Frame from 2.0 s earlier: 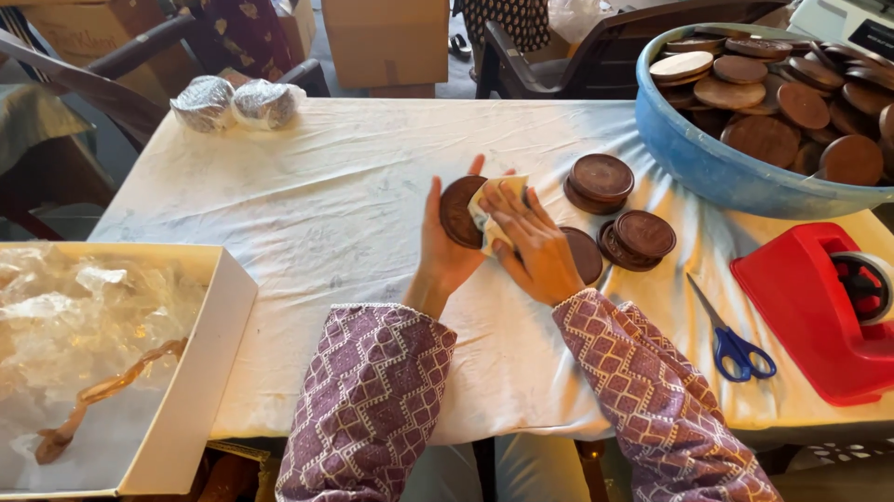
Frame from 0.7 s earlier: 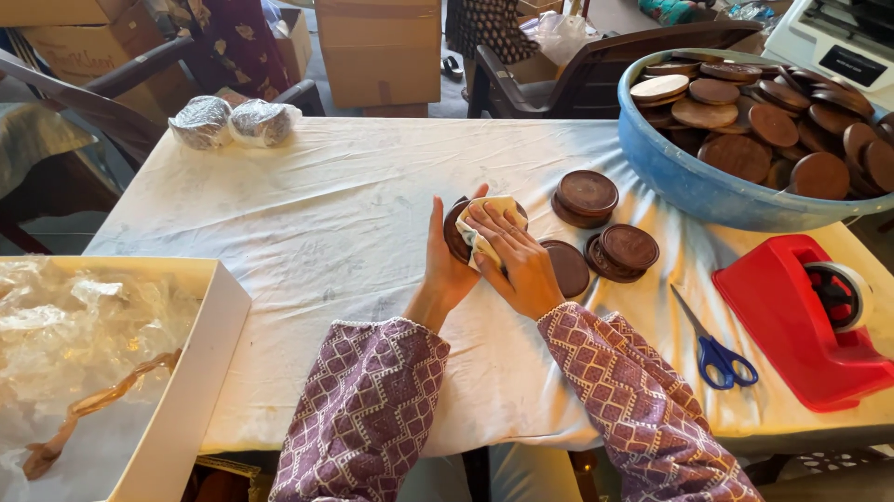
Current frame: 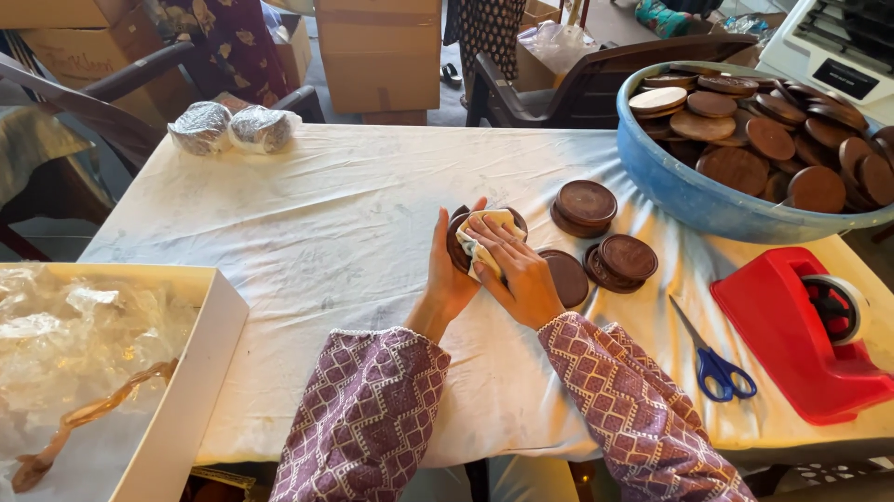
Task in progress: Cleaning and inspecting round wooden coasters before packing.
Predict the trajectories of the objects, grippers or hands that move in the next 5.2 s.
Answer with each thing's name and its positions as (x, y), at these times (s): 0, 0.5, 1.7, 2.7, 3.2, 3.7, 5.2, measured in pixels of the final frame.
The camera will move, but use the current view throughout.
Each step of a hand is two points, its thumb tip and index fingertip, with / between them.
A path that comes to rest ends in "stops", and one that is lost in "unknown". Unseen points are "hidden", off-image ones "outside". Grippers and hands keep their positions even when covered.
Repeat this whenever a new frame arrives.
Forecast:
pale yellow wiping cloth: (487, 236) (485, 238) (482, 237) (489, 239) (506, 236) (484, 235) (488, 237)
left hand: (440, 210)/(484, 196) (441, 212)/(484, 198) (459, 221)/(500, 207) (466, 228)/(495, 223) (465, 223)/(471, 213) (424, 210)/(484, 194) (437, 210)/(481, 212)
right hand: (477, 263)/(472, 226) (475, 263)/(471, 227) (464, 275)/(464, 224) (473, 261)/(489, 203) (491, 240)/(488, 222) (463, 274)/(472, 222) (463, 272)/(464, 225)

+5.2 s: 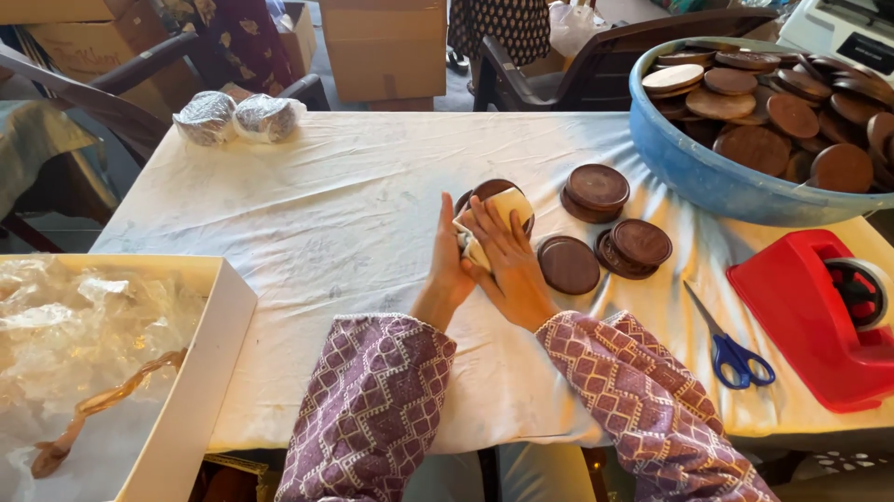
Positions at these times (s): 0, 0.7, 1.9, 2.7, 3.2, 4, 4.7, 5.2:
round dark wooden coaster: (482, 231) (521, 218) (533, 222) (498, 220) (482, 227) (474, 225) stops
pale yellow wiping cloth: (496, 223) (524, 243) (533, 207) (534, 236) (574, 209) (595, 204) (487, 223) (485, 211)
round dark wooden coaster: (568, 264) (568, 264) (568, 264) (568, 264) (568, 264) (549, 259) (468, 204) (466, 194)
left hand: (443, 197)/(488, 199) (518, 231)/(532, 197) (512, 238)/(523, 196) (512, 254)/(493, 188) (497, 233)/(465, 183) (543, 286)/(540, 255) (440, 197)/(459, 206) (411, 193)/(458, 182)
right hand: (470, 259)/(471, 211) (559, 198)/(514, 191) (547, 206)/(532, 189) (528, 210)/(519, 210) (597, 188)/(595, 181) (619, 181)/(619, 172) (474, 248)/(479, 196) (455, 263)/(461, 204)

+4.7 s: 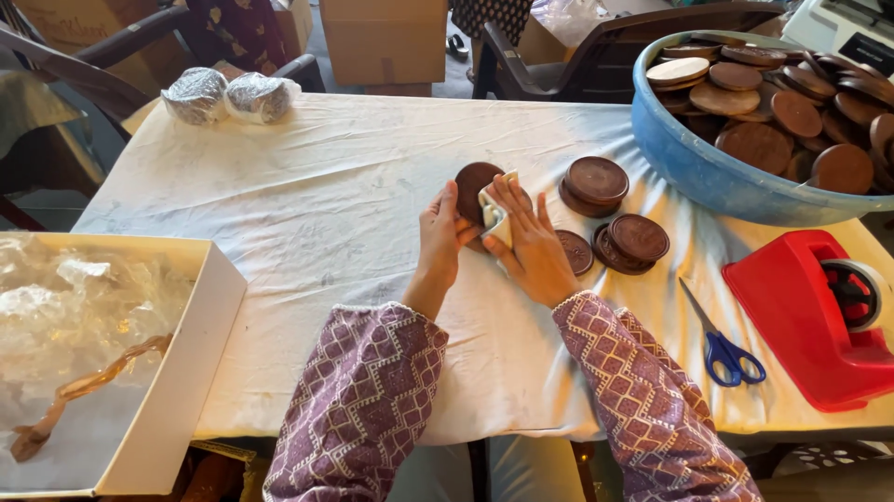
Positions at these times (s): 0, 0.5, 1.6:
pale yellow wiping cloth: (497, 212) (496, 200) (566, 196)
round dark wooden coaster: (481, 192) (480, 181) (526, 204)
left hand: (448, 184)/(467, 194) (419, 180)/(467, 169) (558, 274)/(550, 210)
right hand: (483, 239)/(490, 184) (463, 253)/(472, 192) (563, 185)/(546, 183)

